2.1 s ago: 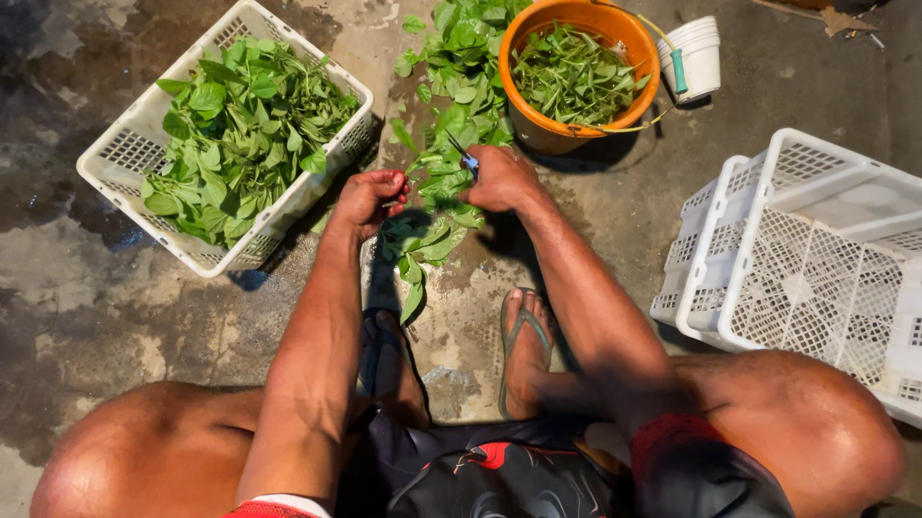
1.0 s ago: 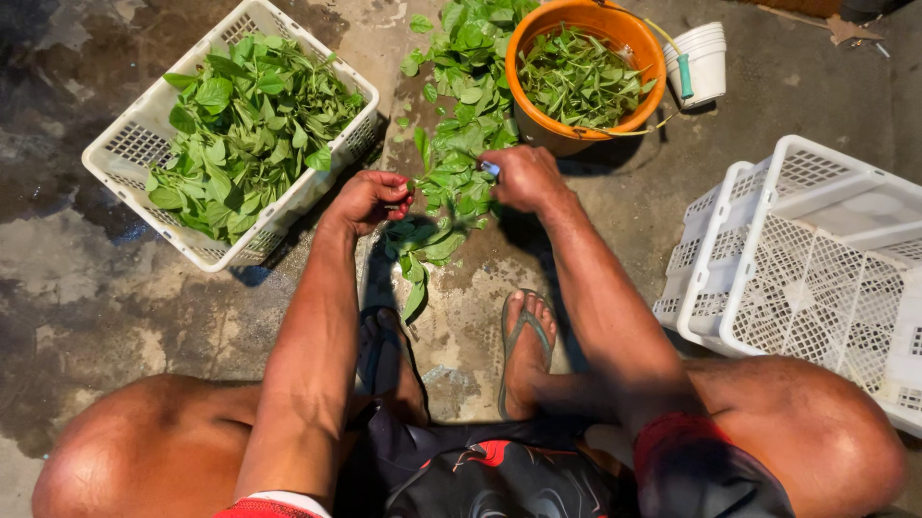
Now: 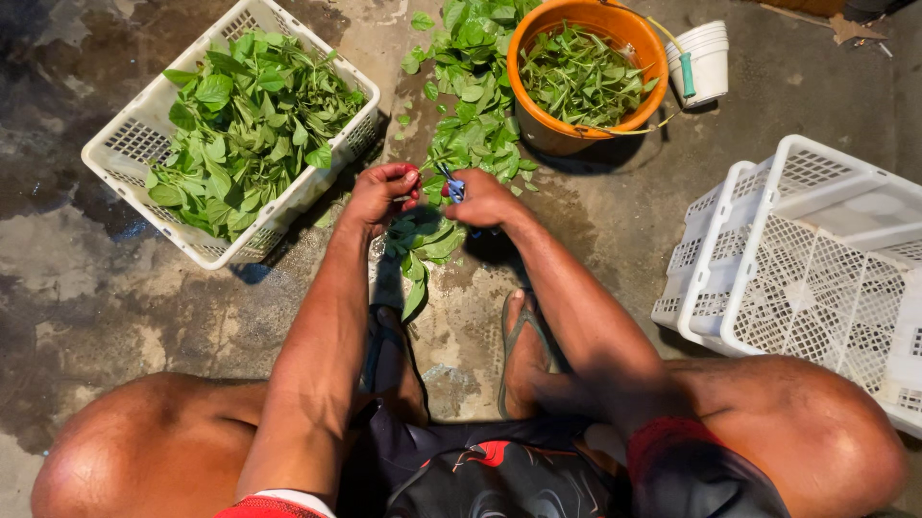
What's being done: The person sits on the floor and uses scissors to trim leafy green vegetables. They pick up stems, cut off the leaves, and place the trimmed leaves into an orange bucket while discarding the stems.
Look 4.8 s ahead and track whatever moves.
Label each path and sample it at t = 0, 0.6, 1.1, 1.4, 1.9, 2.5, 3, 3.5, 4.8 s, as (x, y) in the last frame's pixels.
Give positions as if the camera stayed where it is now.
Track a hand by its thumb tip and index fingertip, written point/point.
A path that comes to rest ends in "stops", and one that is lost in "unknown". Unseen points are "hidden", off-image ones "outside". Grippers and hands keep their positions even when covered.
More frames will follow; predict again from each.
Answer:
blue-handled scissors: (454, 189) (489, 150) (573, 127) (489, 163) (457, 193) (469, 207) (483, 170) (572, 105) (459, 187)
leafy green sprig: (429, 181) (453, 169) hidden hidden hidden hidden hidden hidden hidden
leafy green sprig: hidden hidden (412, 235) (417, 230) (435, 189) (443, 184) (444, 180) (539, 95) hidden
leafy green sprig: hidden hidden hidden hidden hidden hidden hidden (419, 231) (429, 188)
left hand: (413, 174)/(417, 172) (422, 183)/(426, 184) (386, 244)/(388, 235) (392, 224)/(393, 218) (409, 186)/(409, 180) (417, 184)/(417, 178) (424, 184)/(425, 178) (388, 224)/(389, 219) (400, 194)/(404, 179)
right hand: (448, 212)/(451, 195) (457, 155)/(466, 152) (552, 108)/(560, 109) (465, 174)/(472, 158) (462, 216)/(456, 192) (482, 233)/(465, 209) (461, 185)/(463, 177) (549, 95)/(550, 92) (455, 210)/(454, 190)

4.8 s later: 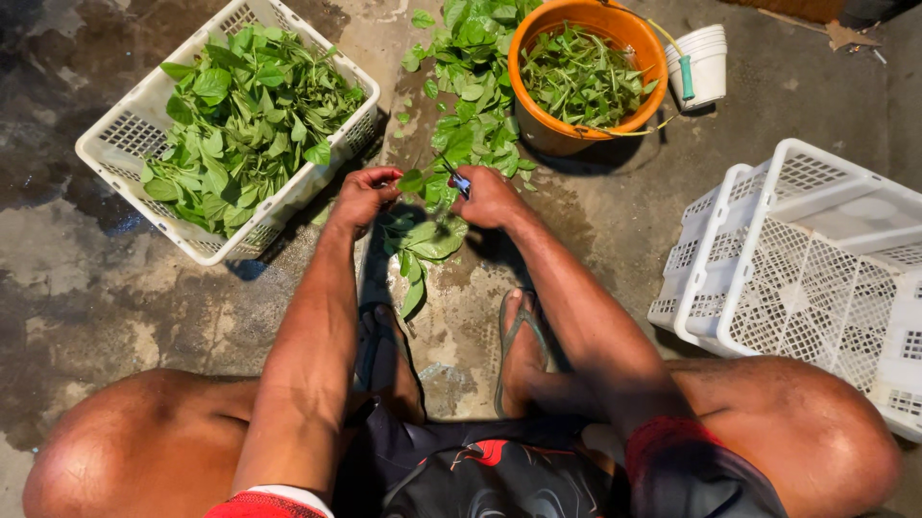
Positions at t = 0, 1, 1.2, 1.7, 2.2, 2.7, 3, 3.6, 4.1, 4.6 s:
blue-handled scissors: (460, 183) (477, 173) (472, 175) (466, 186) (480, 169) (592, 108) (534, 143) (486, 176) (461, 174) (474, 165)
leafy green sprig: (429, 184) (441, 182) (436, 185) (443, 192) (450, 188) (594, 77) hidden hidden hidden hidden
leafy green sprig: hidden hidden hidden hidden hidden (419, 231) (417, 231) (418, 149) (431, 148) (431, 148)
left hand: (400, 189)/(403, 175) (413, 187)/(418, 181) (417, 191)/(423, 186) (419, 195)/(426, 192) (414, 196)/(419, 189) (387, 240)/(388, 230) (383, 245)/(385, 236) (389, 186)/(387, 177) (398, 163)/(394, 154) (401, 158)/(398, 149)
right hand: (456, 206)/(454, 186) (474, 203)/(471, 174) (474, 206)/(469, 180) (470, 208)/(460, 183) (459, 175)/(460, 182) (616, 76)/(594, 92) (545, 109)/(530, 124) (474, 192)/(475, 181) (447, 198)/(449, 176) (473, 190)/(473, 183)

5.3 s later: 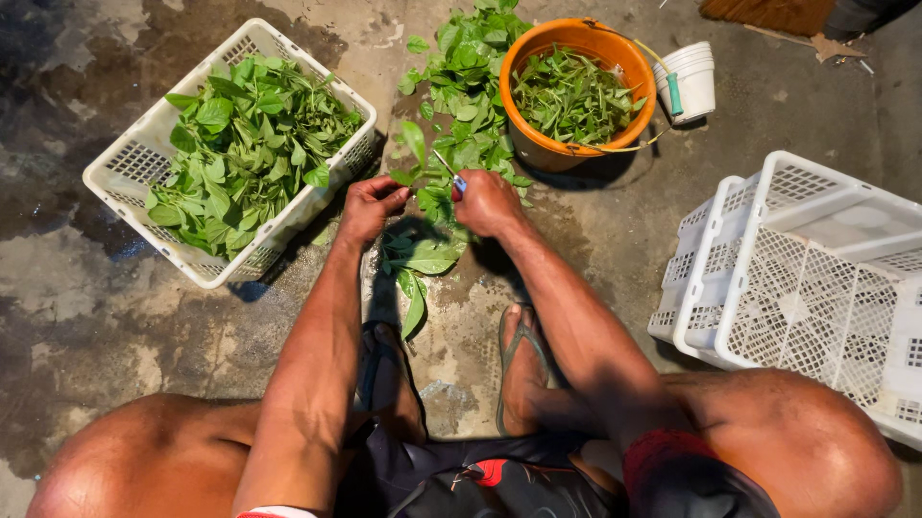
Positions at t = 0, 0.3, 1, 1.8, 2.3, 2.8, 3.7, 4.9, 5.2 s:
blue-handled scissors: (458, 183) (471, 186) (463, 187) (560, 113) (507, 168) (488, 199) (445, 193) (450, 189) (469, 184)
leafy green sprig: (424, 167) (434, 194) (432, 201) (543, 97) hidden hidden hidden hidden hidden
green sprig with large long leaves: (416, 272) (416, 272) (416, 272) (416, 272) (417, 270) (417, 166) (390, 152) (419, 159) (412, 182)
left hand: (409, 192)/(410, 187) (407, 197)/(407, 190) (414, 207)/(415, 205) (386, 253)/(386, 245) (377, 258)/(373, 256) (386, 194)/(384, 182) (391, 190)/(387, 177) (407, 198)/(406, 183) (404, 194)/(404, 188)
right hand: (460, 207)/(458, 197) (487, 212)/(469, 187) (478, 208)/(464, 191) (537, 99)/(545, 111) (480, 169)/(489, 163) (481, 213)/(481, 210) (433, 208)/(438, 194) (448, 215)/(455, 201) (466, 217)/(464, 190)

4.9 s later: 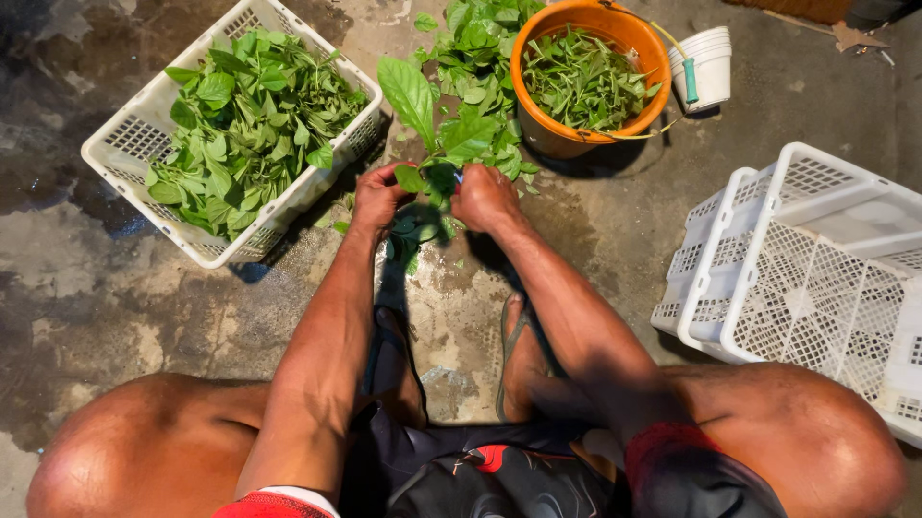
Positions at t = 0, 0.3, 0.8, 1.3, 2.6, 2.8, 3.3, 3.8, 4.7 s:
blue-handled scissors: (458, 176) (478, 172) (483, 172) (479, 175) (493, 181) (495, 188) (463, 190) (460, 183) (478, 177)
green sprig with large long leaves: (431, 144) (422, 167) (427, 171) (438, 192) hidden hidden hidden hidden hidden
leafy green sprig: (412, 237) (412, 237) (412, 237) (412, 237) (409, 238) (420, 238) (425, 169) (430, 180) (437, 175)
left hand: (413, 184)/(413, 168) (411, 179)/(411, 173) (413, 184)/(416, 177) (420, 192)/(426, 188) (375, 236)/(382, 232) (396, 234)/(393, 227) (407, 185)/(408, 180) (417, 190)/(419, 183) (416, 192)/(419, 183)
right hand: (456, 202)/(463, 189) (474, 205)/(473, 177) (498, 194)/(487, 177) (488, 198)/(477, 183) (474, 172)/(474, 182) (472, 187)/(478, 194) (460, 212)/(460, 195) (462, 205)/(463, 190) (484, 199)/(475, 180)

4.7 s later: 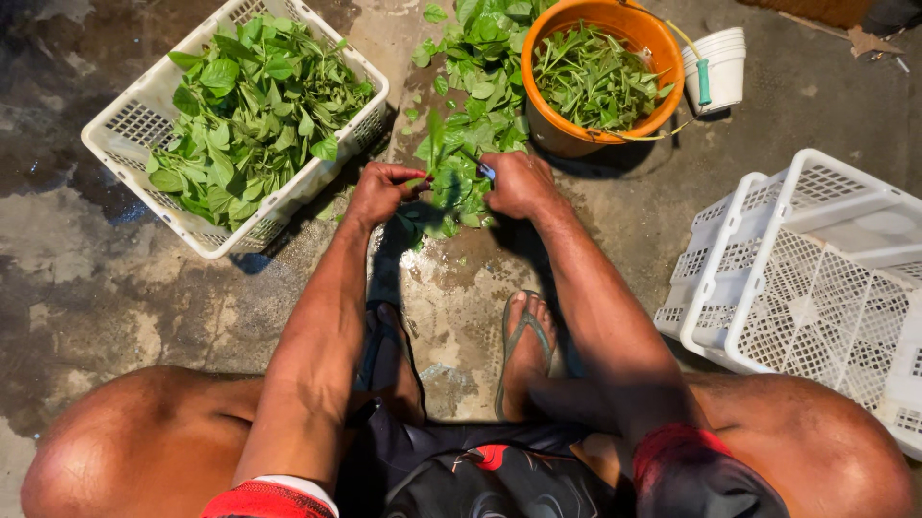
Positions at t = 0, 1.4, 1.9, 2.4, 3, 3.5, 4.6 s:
blue-handled scissors: (486, 170) (469, 182) (468, 202) (474, 205) (505, 145) (590, 115) (502, 150)
leafy green sprig: (444, 167) (436, 184) (434, 177) (435, 183) (477, 155) hidden hidden
small leafy green sprig: hidden hidden hidden hidden (418, 227) (419, 221) (456, 145)
left hand: (422, 184)/(425, 175) (427, 190)/(434, 181) (424, 176)/(428, 169) (430, 177)/(431, 167) (440, 189)/(442, 175) (386, 215)/(392, 211) (437, 161)/(440, 156)
right hand: (492, 193)/(483, 173) (468, 215)/(468, 188) (463, 233)/(461, 209) (476, 246)/(481, 227) (476, 148)/(489, 143) (574, 99)/(580, 100) (482, 162)/(479, 147)

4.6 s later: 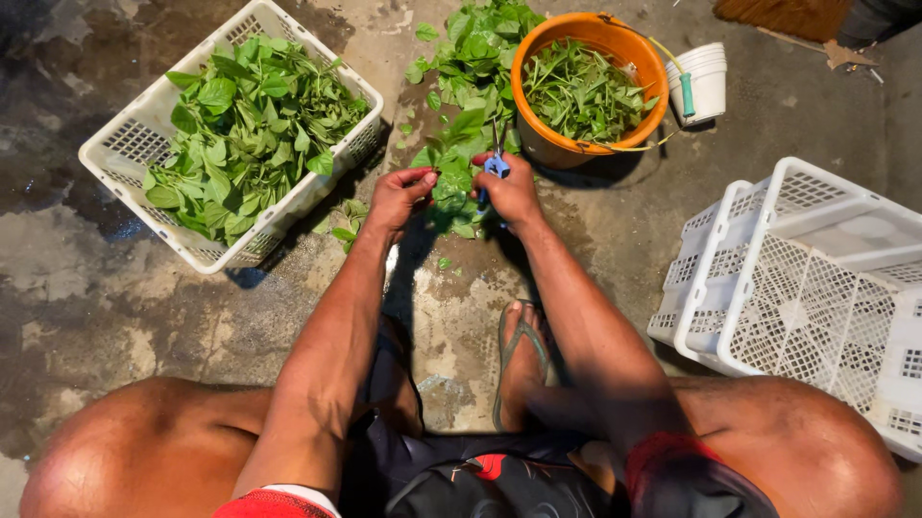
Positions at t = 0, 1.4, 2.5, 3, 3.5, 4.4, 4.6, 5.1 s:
blue-handled scissors: (497, 165) (485, 178) (479, 188) (574, 116) (515, 134) (474, 173) (472, 181) (464, 187)
small leafy green sprig: (452, 161) (455, 188) (448, 196) (573, 78) hidden hidden hidden hidden
small wilted green sprig: (351, 220) (351, 220) (351, 220) (351, 220) (351, 220) (360, 202) stops
left hand: (433, 177)/(436, 172) (435, 187)/(432, 185) (443, 196)/(445, 192) (357, 208)/(358, 201) (367, 234)/(346, 182) (352, 222)/(348, 209) (356, 222)/(354, 209) (358, 218)/(349, 190)
right hand: (478, 178)/(475, 163) (499, 196)/(491, 168) (451, 192)/(457, 184) (566, 92)/(566, 97) (490, 131)/(504, 117) (454, 177)/(459, 170) (452, 185)/(457, 177) (446, 194)/(451, 186)

